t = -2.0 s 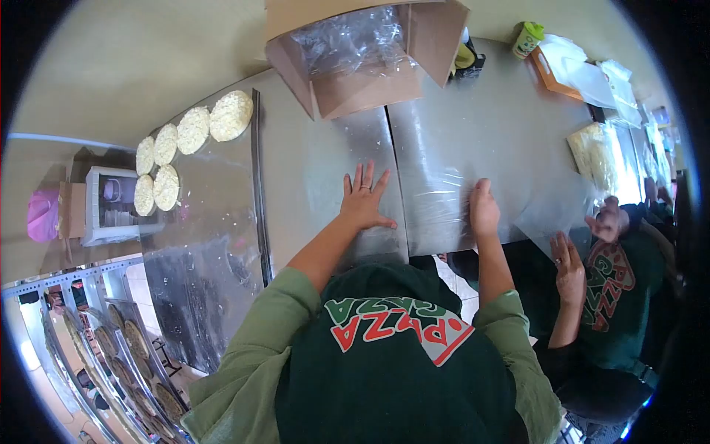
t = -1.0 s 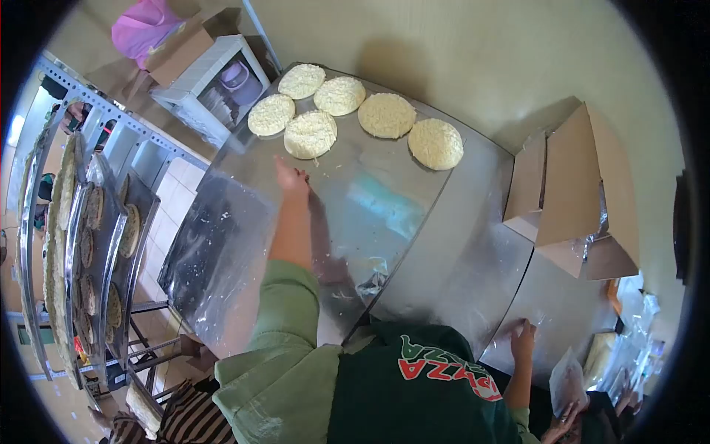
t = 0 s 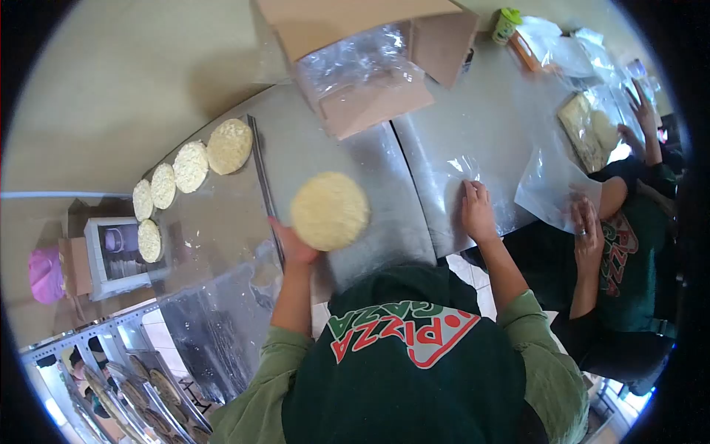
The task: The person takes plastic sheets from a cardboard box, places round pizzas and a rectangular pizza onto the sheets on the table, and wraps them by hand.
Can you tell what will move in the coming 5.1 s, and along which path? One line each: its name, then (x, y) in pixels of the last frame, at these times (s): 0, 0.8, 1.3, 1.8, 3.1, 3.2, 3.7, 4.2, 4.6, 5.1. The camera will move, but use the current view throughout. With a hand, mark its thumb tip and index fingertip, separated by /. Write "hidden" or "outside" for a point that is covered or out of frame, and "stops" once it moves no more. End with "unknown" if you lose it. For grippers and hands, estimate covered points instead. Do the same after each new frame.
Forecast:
round cheese pizza: (330, 211) (418, 216) (418, 216) (418, 216) (448, 193) (473, 183) (510, 166) stops
clear plastic sheet: (422, 211) (413, 224) (445, 222) (445, 222) (449, 195) (474, 185) (510, 166) stops
clear plastic sheet: hidden hidden hidden hidden hidden hidden (333, 84) (277, 196) (261, 209) (319, 202)
left hand: (267, 217)/(310, 199) (350, 239)/(337, 225) (425, 225)/(405, 198) (414, 230)/(415, 200) (420, 191)/(413, 179) (426, 148)/(414, 129) (337, 107)/(305, 81) (247, 197)/(265, 180) (242, 227)/(258, 209) (276, 221)/(295, 193)
right hand: (465, 199)/(467, 182) (479, 213)/(488, 191) (491, 216)/(500, 209) (486, 217)/(489, 208) (459, 179)/(466, 176) (489, 170)/(494, 168) (458, 172)/(473, 140) (336, 67)/(340, 56) (288, 199)/(293, 148) (431, 166)/(421, 158)

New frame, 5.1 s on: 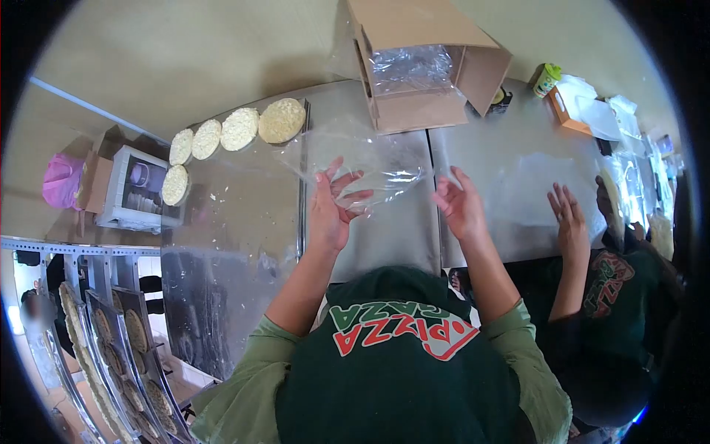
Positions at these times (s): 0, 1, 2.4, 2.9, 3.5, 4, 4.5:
round cheese pizza: (174, 184) (174, 184) (174, 184) (174, 184) (174, 184) (174, 184) (189, 196)
clear plastic sheet: (361, 172) (358, 186) (417, 225) (449, 225) (426, 209) (430, 218) (430, 218)
left hand: (321, 174)/(341, 161) (330, 195)/(339, 199) (354, 194)/(358, 202) (420, 245)/(423, 197) (374, 198)/(351, 162) (156, 222)/(176, 205) (178, 228)/(177, 197)
right hand: (457, 174)/(450, 168) (390, 199)/(388, 195) (490, 200)/(490, 199) (521, 205)/(523, 193) (458, 225)/(467, 185) (462, 218)/(460, 189) (465, 217)/(468, 192)

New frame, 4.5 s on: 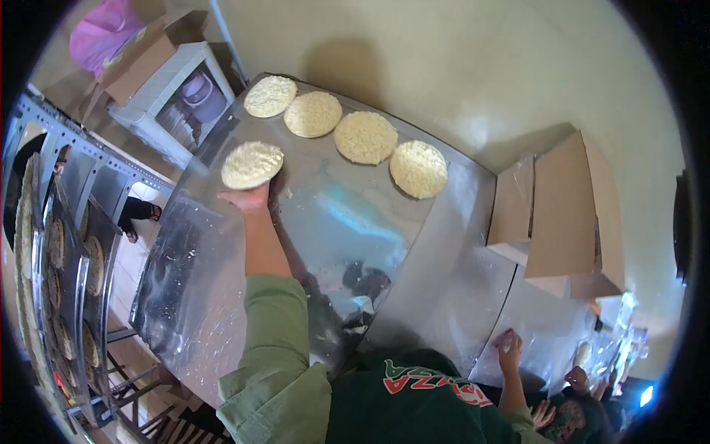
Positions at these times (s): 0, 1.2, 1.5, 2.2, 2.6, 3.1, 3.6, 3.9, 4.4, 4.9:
round cheese pizza: (252, 165) (481, 332) (481, 332) (481, 332) (481, 332) (498, 346) (501, 352) (513, 351) (562, 368) (608, 424)
clear plastic sheet: (477, 327) (477, 327) (476, 337) (495, 346) (505, 353) (516, 362) (511, 359) (522, 357) (562, 368) (608, 424)
clear plastic sheet: hidden hidden hidden hidden hidden hidden hidden hidden (570, 244) (554, 303)
left hand: (217, 197)/(236, 158) (454, 317)/(450, 299) (446, 319)/(438, 304) (471, 333)/(479, 325) (501, 341)/(507, 321) (504, 329)/(510, 311) (476, 332)/(475, 313) (493, 338)/(489, 323) (567, 249)/(565, 242) (536, 316)/(533, 316)
right hand: (499, 347)/(513, 330) (513, 360)/(527, 356) (517, 362)/(519, 360) (515, 359)/(513, 358) (517, 363)/(518, 360) (483, 357)/(492, 345) (508, 358)/(510, 356) (507, 339)/(508, 336) (548, 365)/(563, 361) (564, 279)/(583, 259)

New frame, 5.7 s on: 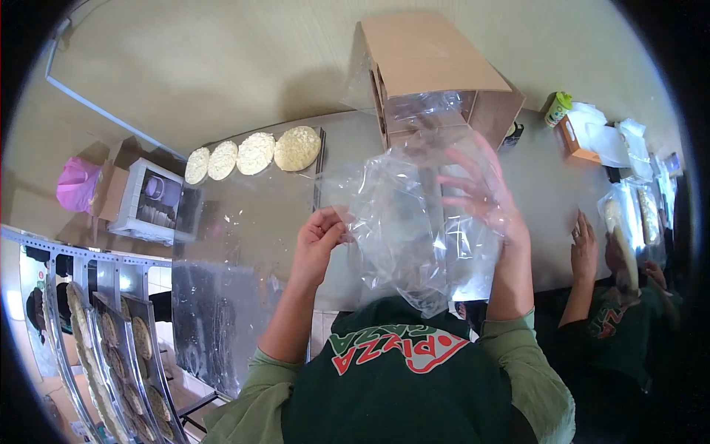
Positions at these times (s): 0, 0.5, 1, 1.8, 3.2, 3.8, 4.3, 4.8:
clear plastic sheet: (388, 228) (311, 250) (315, 229) (374, 243) (399, 249) (389, 241) (413, 256) (428, 261)
crumpled clear plastic sheets: (455, 161) (481, 123) (441, 101) (435, 120) stops
left hand: (340, 223)/(344, 215) (279, 238)/(292, 246) (283, 233)/(284, 230) (353, 205)/(346, 194) (370, 212)/(363, 210) (377, 235)/(375, 236) (378, 219)/(381, 240) (376, 232)/(370, 224)
right hand: (469, 215)/(469, 140) (505, 139)/(506, 131) (404, 87)/(409, 72) (389, 238)/(386, 212) (430, 257)/(437, 225) (399, 242)/(398, 235) (467, 235)/(463, 244) (502, 241)/(503, 241)

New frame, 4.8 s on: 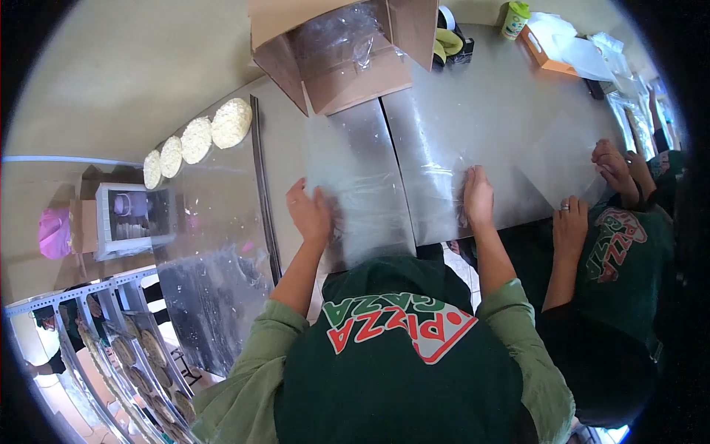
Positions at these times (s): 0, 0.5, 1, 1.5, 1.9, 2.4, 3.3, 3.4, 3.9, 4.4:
round cheese pizza: (231, 123) (231, 123) (231, 123) (231, 123) (230, 148) (371, 196) (410, 203) stops
clear plastic sheet: (394, 205) (423, 204) (427, 207) (427, 207) (427, 207) (427, 207) (400, 203) (398, 204) (393, 207) (433, 213)
left hand: (318, 188)/(309, 181) (394, 230)/(390, 182) (350, 186)/(327, 154) (187, 155)/(225, 143) (198, 178)/(218, 147) (315, 176)/(363, 176) (334, 180)/(331, 184) (323, 176)/(321, 181) (330, 206)/(331, 210) (425, 206)/(404, 181)
right hand: (471, 171)/(473, 170) (460, 170)/(455, 153) (473, 205)/(474, 166) (446, 200)/(442, 177) (449, 200)/(446, 178) (464, 197)/(466, 177) (331, 253)/(333, 241) (341, 247)/(344, 238) (437, 189)/(445, 168) (478, 211)/(486, 211)

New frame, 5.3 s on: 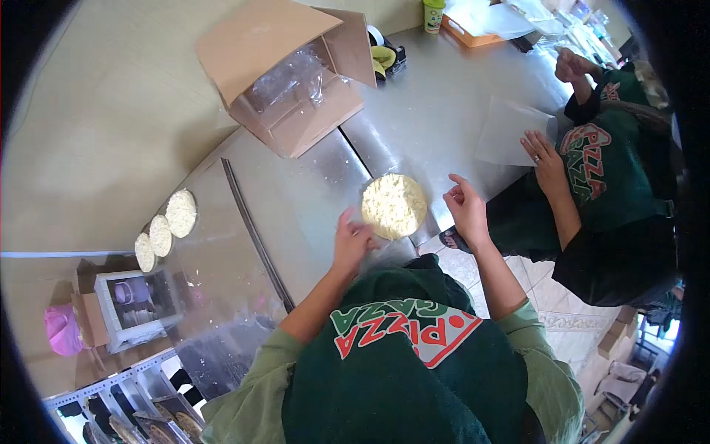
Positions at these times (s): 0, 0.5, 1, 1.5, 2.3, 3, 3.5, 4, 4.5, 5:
round cheese pizza: (394, 205) (394, 208) (386, 201) (439, 145) (411, 91) stops
clear plastic sheet: (396, 213) (393, 208) (387, 197) (440, 143) (411, 91) stops
clear plastic sheet: hidden hidden hidden hidden (293, 157) (319, 214) (319, 188) (300, 221) (279, 216) (344, 207)
left hand: (371, 228)/(352, 209) (383, 179)/(386, 184) (340, 178)/(330, 172) (385, 135)/(350, 132) (278, 198)/(282, 196) (275, 230)/(249, 222) (289, 185)/(288, 189) (263, 207)/(250, 209) (253, 221)/(261, 221) (250, 216)/(264, 225)
right hand: (448, 198)/(452, 179) (398, 243)/(391, 233) (407, 215)/(407, 203) (451, 127)/(461, 120) (321, 164)/(324, 152) (325, 187)/(317, 172) (346, 178)/(335, 153) (297, 200)/(288, 196) (295, 202)/(293, 201) (406, 142)/(403, 148)

